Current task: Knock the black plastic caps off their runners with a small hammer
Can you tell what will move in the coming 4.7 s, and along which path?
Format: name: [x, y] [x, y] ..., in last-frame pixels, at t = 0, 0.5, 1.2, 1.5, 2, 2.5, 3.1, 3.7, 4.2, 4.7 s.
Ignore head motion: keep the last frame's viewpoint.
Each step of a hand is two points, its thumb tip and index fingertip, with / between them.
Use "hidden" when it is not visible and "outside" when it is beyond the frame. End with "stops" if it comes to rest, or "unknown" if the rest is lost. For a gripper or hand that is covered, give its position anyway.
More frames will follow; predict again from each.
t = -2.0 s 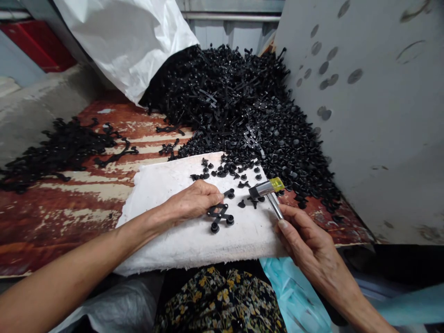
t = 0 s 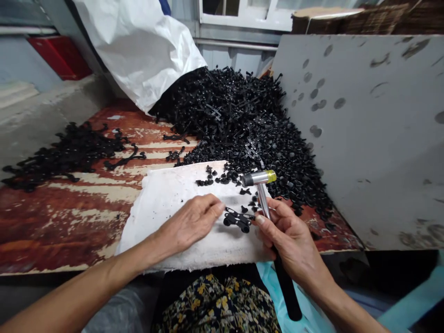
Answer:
small hammer with yellow and black head: [263, 197] [258, 201] [270, 227] [279, 224] [279, 226] [279, 225] [279, 225] [276, 226] [264, 212] [261, 215]
black plastic runner: [237, 218] [236, 218] [225, 227] [233, 230] stops
left hand: [226, 201]/[220, 213] [240, 206]/[233, 224] [233, 220]/[223, 225] [240, 223]/[230, 229] [244, 224]/[233, 231] [241, 222]/[233, 231] [243, 224]/[234, 230] [237, 225]/[230, 232] [239, 223]/[230, 231] [237, 225]/[227, 234]
right hand: [257, 212]/[255, 201] [253, 218]/[251, 206] [286, 252]/[275, 230] [289, 247]/[280, 229] [287, 247]/[278, 230] [288, 247]/[278, 232] [288, 248]/[278, 231] [288, 247]/[276, 231] [295, 249]/[275, 216] [297, 252]/[276, 219]

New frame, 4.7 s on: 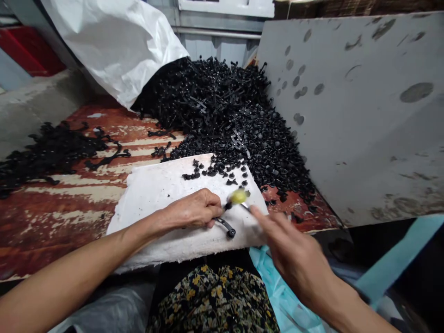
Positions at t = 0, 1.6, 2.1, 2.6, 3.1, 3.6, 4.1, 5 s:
small hammer with yellow and black head: [242, 203] hidden hidden hidden [244, 198] [249, 193] [228, 197] [230, 197]
black plastic runner: [162, 152] [160, 154] [159, 155] [180, 182] [210, 229] [207, 217] [185, 204] [151, 192]
left hand: [222, 215]/[212, 225] [160, 154]/[161, 147] [154, 157]/[164, 146] [172, 182]/[182, 166] [209, 210]/[204, 195] [204, 212]/[214, 218] [190, 187]/[193, 196] [164, 180]/[173, 180]

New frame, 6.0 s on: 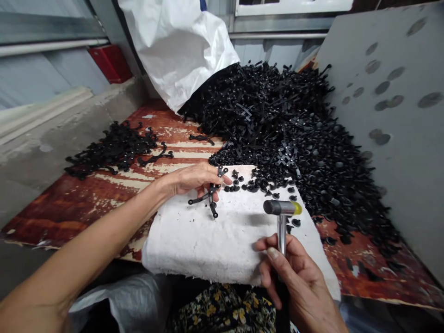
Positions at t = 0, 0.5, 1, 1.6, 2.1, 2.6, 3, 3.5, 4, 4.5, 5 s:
black plastic runner: [211, 194] [220, 197] [206, 209] [187, 225] [189, 225] [190, 227] [193, 226] [197, 222] stops

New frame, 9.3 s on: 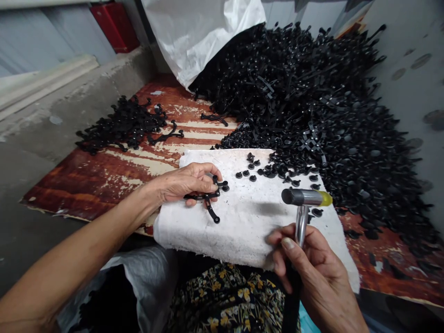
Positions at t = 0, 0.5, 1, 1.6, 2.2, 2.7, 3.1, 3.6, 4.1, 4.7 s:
small hammer with yellow and black head: [302, 216] [302, 216] [302, 216] [302, 217] [265, 196] [246, 180] [254, 174] [244, 177] [273, 182] [286, 193]
black plastic runner: [208, 197] [209, 197] [208, 196] [206, 196] [204, 192] [204, 191] [204, 190] [206, 190] [205, 185] [218, 182]
left hand: [223, 190]/[221, 180] [223, 189]/[221, 180] [223, 190]/[220, 180] [224, 190]/[221, 180] [217, 191]/[221, 180] [211, 190]/[223, 182] [211, 190]/[224, 182] [213, 190]/[223, 183] [215, 182]/[207, 186] [235, 177]/[222, 179]
right hand: [284, 234]/[282, 234] [283, 234]/[281, 234] [283, 233]/[281, 233] [282, 234]/[281, 232] [280, 229]/[268, 197] [270, 212]/[247, 181] [274, 213]/[249, 175] [270, 215]/[243, 180] [284, 208]/[273, 181] [296, 212]/[284, 192]

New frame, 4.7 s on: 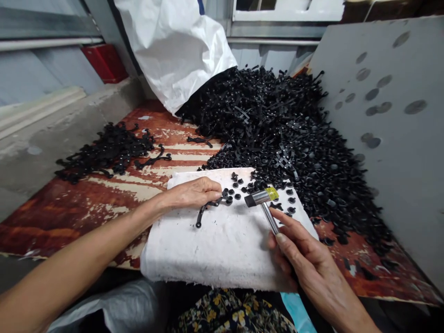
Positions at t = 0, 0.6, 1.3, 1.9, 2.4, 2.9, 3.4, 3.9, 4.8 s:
small hammer with yellow and black head: [266, 211] [267, 211] [266, 211] [245, 189] [244, 188] [249, 176] [231, 186] [257, 189] [261, 214]
black plastic runner: [206, 204] [207, 204] [207, 204] [204, 198] [205, 199] [205, 200] [204, 201] [208, 219] [243, 232]
left hand: [221, 199]/[209, 202] [222, 198]/[210, 201] [219, 200]/[208, 200] [218, 202]/[208, 199] [218, 201]/[208, 199] [219, 202]/[208, 198] [218, 202]/[207, 199] [224, 216]/[210, 223] [228, 238]/[232, 236]
right hand: [274, 230]/[266, 209] [278, 231]/[266, 209] [278, 233]/[266, 211] [268, 212]/[248, 191] [267, 212]/[248, 190] [265, 209]/[245, 180] [261, 211]/[238, 187] [252, 204]/[245, 194] [254, 241]/[248, 218]

